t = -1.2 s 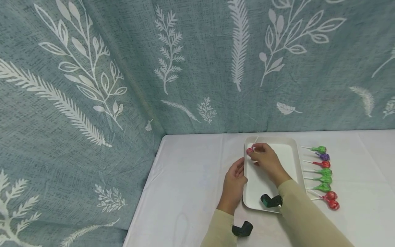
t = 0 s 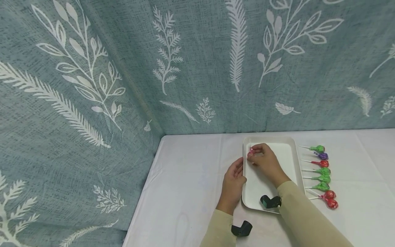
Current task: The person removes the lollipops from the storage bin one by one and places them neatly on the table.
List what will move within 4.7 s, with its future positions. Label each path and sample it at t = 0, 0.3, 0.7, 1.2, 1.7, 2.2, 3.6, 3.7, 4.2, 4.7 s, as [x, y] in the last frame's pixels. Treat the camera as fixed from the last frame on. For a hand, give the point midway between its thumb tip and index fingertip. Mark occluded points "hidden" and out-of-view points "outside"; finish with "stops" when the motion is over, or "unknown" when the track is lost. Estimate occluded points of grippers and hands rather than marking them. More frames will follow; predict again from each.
pink lollipop: [251, 152] [253, 152] [255, 150] [256, 152] [264, 156] [275, 160] [326, 189] [330, 195] [338, 210] [332, 212]
right hand: [241, 151] [241, 149] [243, 147] [245, 150] [252, 153] [262, 157] [310, 185] [314, 190] [323, 203] [321, 206]

